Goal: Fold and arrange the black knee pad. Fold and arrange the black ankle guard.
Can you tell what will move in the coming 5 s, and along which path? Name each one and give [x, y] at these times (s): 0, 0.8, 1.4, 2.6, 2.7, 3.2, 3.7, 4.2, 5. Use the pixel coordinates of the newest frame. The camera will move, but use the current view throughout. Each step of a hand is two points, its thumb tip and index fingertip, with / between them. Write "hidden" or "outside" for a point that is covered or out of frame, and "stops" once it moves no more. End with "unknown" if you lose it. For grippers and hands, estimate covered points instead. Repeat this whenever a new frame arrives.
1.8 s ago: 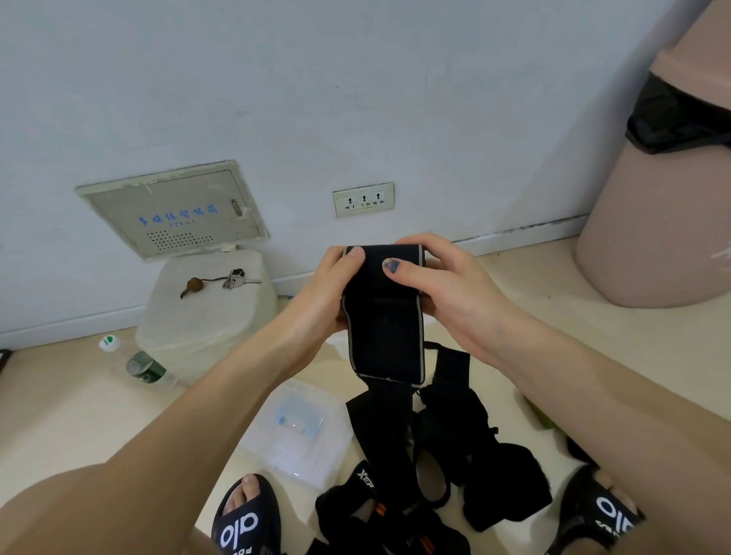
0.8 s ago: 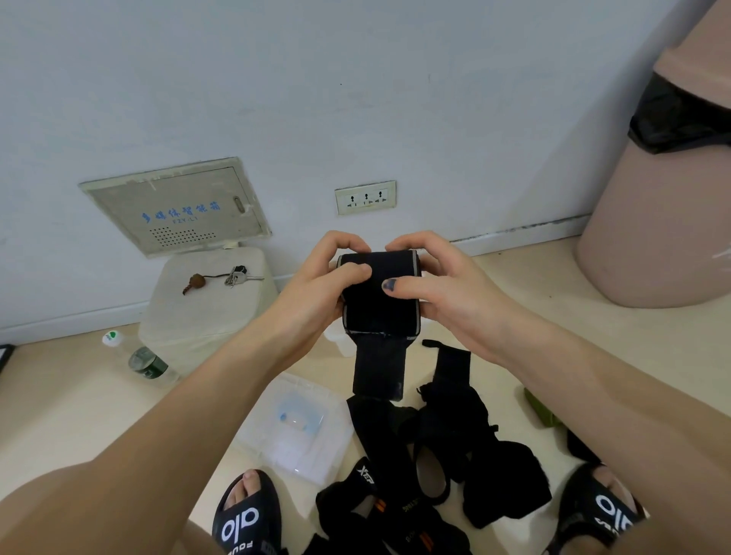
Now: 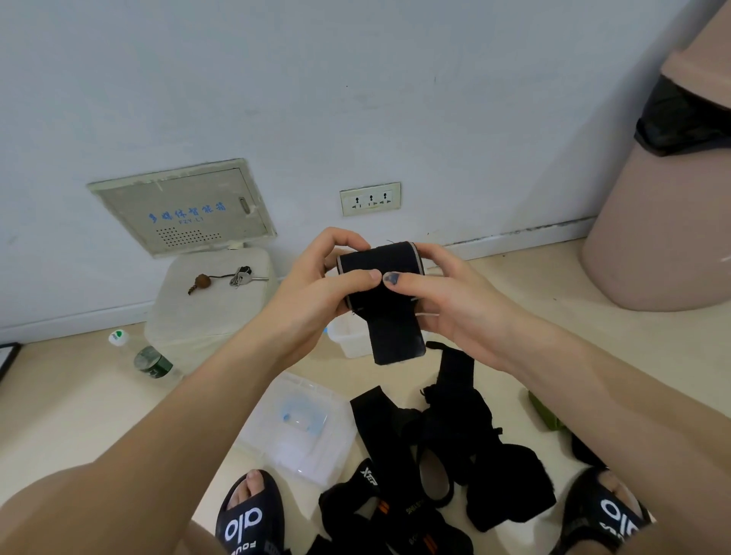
black wrap with grey edging: [382, 280] [370, 271] [385, 280] [441, 327] [449, 333] [493, 371] [547, 446] [523, 402] [523, 407]
black XUEYING wrap strap: [383, 429] [383, 429] [383, 429] [383, 429] [383, 429] [383, 429] [383, 429] [383, 429] [399, 413]
left hand: [377, 276]/[371, 253] [370, 276]/[357, 252] [385, 282]/[378, 264] [433, 290]/[447, 310] [447, 295]/[446, 316] [485, 335]/[478, 339] [526, 399]/[517, 405] [463, 435]/[456, 409] [398, 453]/[397, 430]
right hand: [386, 282]/[390, 257] [388, 305]/[405, 289] [412, 284]/[402, 276] [448, 296]/[449, 310] [461, 294]/[458, 300] [497, 337]/[484, 328] [546, 468]/[558, 437] [520, 410]/[538, 401] [473, 409]/[477, 405]

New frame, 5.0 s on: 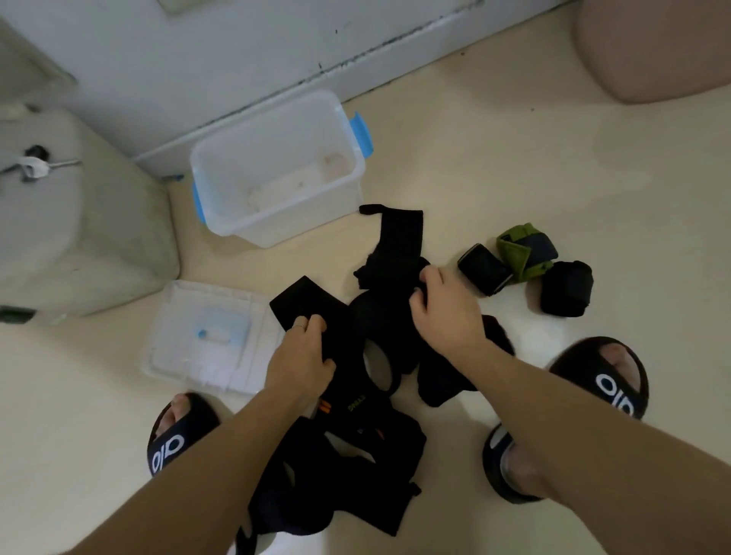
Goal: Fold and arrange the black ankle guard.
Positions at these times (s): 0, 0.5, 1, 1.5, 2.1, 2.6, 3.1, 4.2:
black XUEYING wrap strap: [318, 315] [305, 329] [305, 329] [305, 329] [263, 365] [275, 356] [235, 297] [179, 321]
black ankle guard with straps: [392, 298] [394, 308] [387, 308] [387, 308] [389, 306] [397, 304] [389, 338] [368, 344]
black brace with orange stripes: [368, 421] [368, 416] [357, 411] [368, 420] stops
left hand: [328, 357]/[325, 331] [305, 405]/[298, 373] [317, 411]/[321, 380] [330, 405]/[337, 351] [193, 380]/[195, 381] [215, 362]/[226, 363] [173, 317]/[185, 302] [148, 264]/[130, 255]
right hand: [416, 288]/[422, 281] [407, 350]/[401, 331] [369, 432]/[350, 407] [352, 379]/[347, 375] [370, 367]/[356, 342] [366, 398]/[360, 366] [342, 308]/[332, 292] outside

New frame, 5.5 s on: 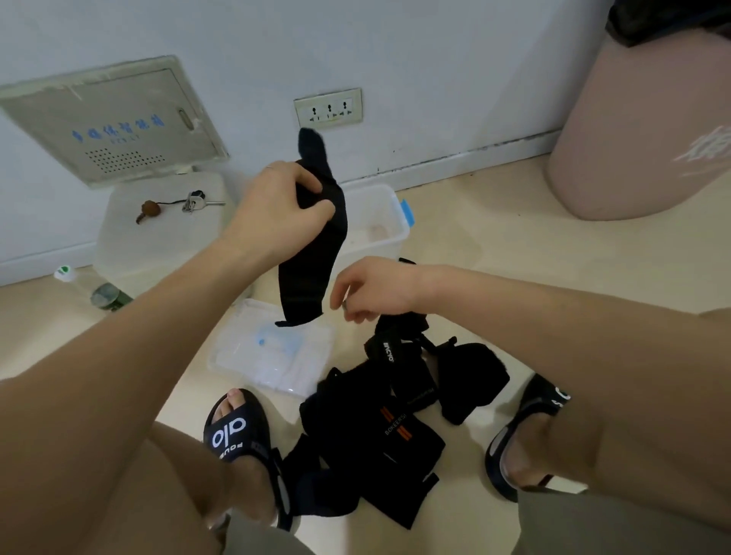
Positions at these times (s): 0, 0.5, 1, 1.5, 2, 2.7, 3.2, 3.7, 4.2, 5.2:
black XUEYING wrap strap: [314, 240] [361, 264] [393, 264] [400, 263] [399, 256] [353, 285] [340, 261] [328, 244] [325, 231] [324, 232]
black XUEYING wrap strap: [471, 378] [471, 378] [461, 373] [462, 378] [476, 359] [403, 306] [388, 267] [390, 220] [354, 200] [345, 156]
left hand: [322, 198]/[319, 182] [362, 241]/[366, 215] [396, 261]/[395, 235] [404, 266]/[404, 241] [399, 266]/[408, 241] [396, 261]/[383, 261] [348, 210]/[358, 213] [304, 183]/[310, 193] [297, 153]/[319, 158] [298, 158]/[310, 157]
right hand: [354, 306]/[336, 310] [454, 337]/[450, 337] [482, 387]/[467, 344] [471, 364]/[467, 360] [465, 298]/[462, 299] [384, 202]/[372, 199] [365, 236]/[362, 215] [376, 181]/[371, 179] [351, 217]/[341, 210] [366, 218]/[362, 217]

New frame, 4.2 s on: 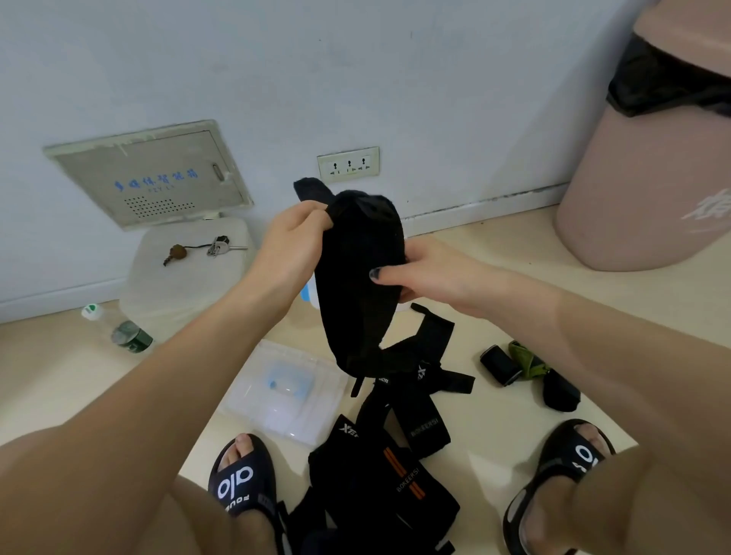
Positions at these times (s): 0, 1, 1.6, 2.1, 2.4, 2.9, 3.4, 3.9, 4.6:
black XUEYING wrap strap: [346, 286] [345, 286] [318, 275] [265, 263] [310, 245] [328, 231] [325, 261] [322, 251] [325, 249]
black XUEYING wrap strap: [377, 263] [369, 223] [346, 320] [372, 289] [422, 313] [395, 279] [397, 252] [404, 250] [410, 271]
left hand: [326, 220]/[346, 225] [326, 223]/[337, 222] [276, 203]/[280, 201] [296, 233]/[273, 226] [295, 235]/[309, 212] [312, 217]/[316, 169] [311, 215]/[294, 154] [315, 207]/[319, 195] [301, 188]/[318, 178]
right hand: [373, 277]/[363, 269] [387, 278]/[383, 277] [373, 356]/[361, 351] [406, 254]/[400, 256] [396, 254]/[387, 249] [426, 274]/[382, 230] [396, 207]/[394, 232] [400, 191]/[401, 217] [424, 210]/[397, 208]

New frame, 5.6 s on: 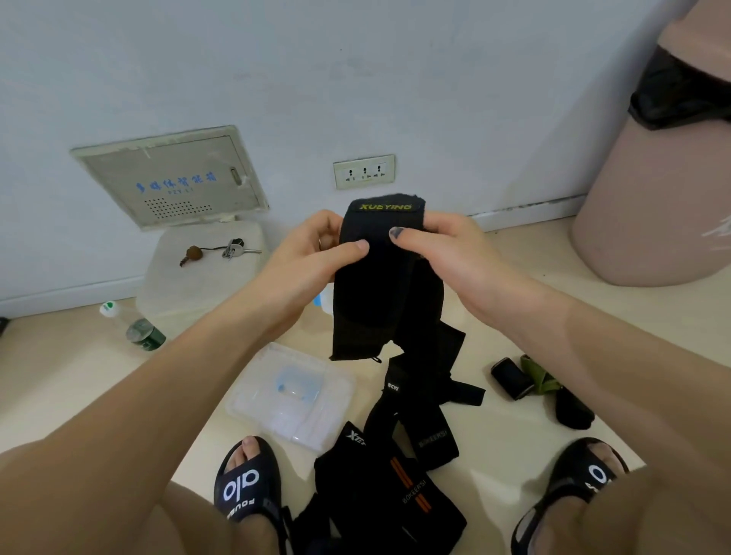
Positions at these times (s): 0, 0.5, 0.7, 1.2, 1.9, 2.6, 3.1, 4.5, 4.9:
black XUEYING wrap strap: [365, 280] [357, 284] [359, 277] [354, 293] [346, 288] [346, 283] [356, 272] [358, 317] [357, 320]
black XUEYING wrap strap: [420, 300] [443, 280] [429, 269] [399, 297] [394, 298] [386, 305] [370, 317] [370, 308] [366, 310]
left hand: [362, 247]/[359, 244] [336, 237]/[318, 212] [331, 234]/[346, 225] [329, 203]/[347, 218] [342, 207]/[340, 206] [340, 218]/[346, 200] [337, 205]/[335, 198] [347, 226]/[336, 210] [348, 239]/[347, 217]
right hand: [393, 231]/[378, 233] [452, 230]/[430, 190] [435, 237]/[406, 198] [400, 267]/[370, 231] [398, 274]/[371, 237] [383, 281]/[394, 248] [371, 297]/[375, 275] [370, 274]/[358, 287] [364, 285]/[348, 281]

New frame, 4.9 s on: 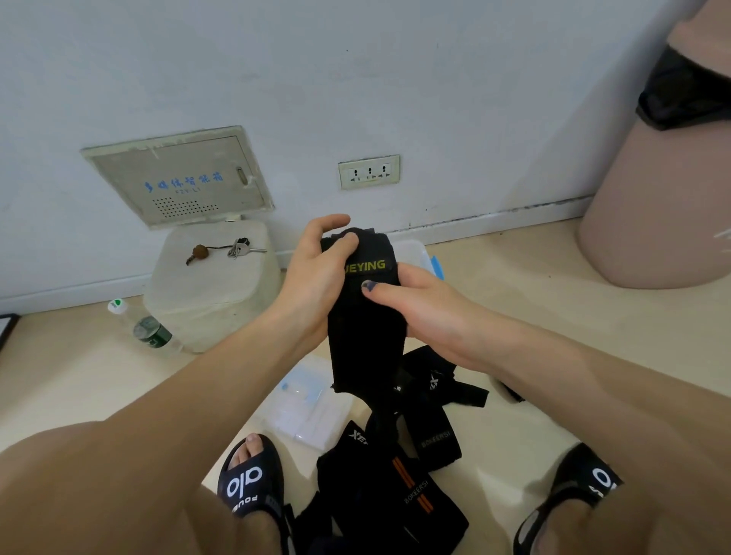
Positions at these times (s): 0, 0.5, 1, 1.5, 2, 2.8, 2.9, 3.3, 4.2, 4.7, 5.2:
black XUEYING wrap strap: [360, 318] [366, 321] [393, 295] [424, 273] [393, 311] [404, 297] [405, 300] [407, 325] [392, 286] [386, 281] [384, 272]
black XUEYING wrap strap: [369, 309] [372, 312] [403, 290] [436, 268] [405, 305] [416, 291] [417, 294] [417, 320] [403, 276] [399, 273] [397, 263]
left hand: [351, 238]/[351, 216] [349, 228]/[353, 234] [373, 220]/[379, 240] [436, 299]/[423, 269] [384, 256]/[407, 266] [355, 280]/[388, 245] [376, 291]/[395, 252] [373, 301]/[401, 281] [360, 224]/[385, 241] [354, 225]/[375, 220] [344, 221]/[369, 203]
right hand: [367, 284]/[351, 280] [369, 278]/[350, 277] [412, 235]/[388, 250] [460, 218]/[432, 223] [411, 274]/[394, 271] [404, 256]/[392, 261] [408, 256]/[391, 264] [396, 277]/[374, 285] [405, 238]/[404, 214] [406, 252]/[422, 224] [403, 256]/[410, 255]

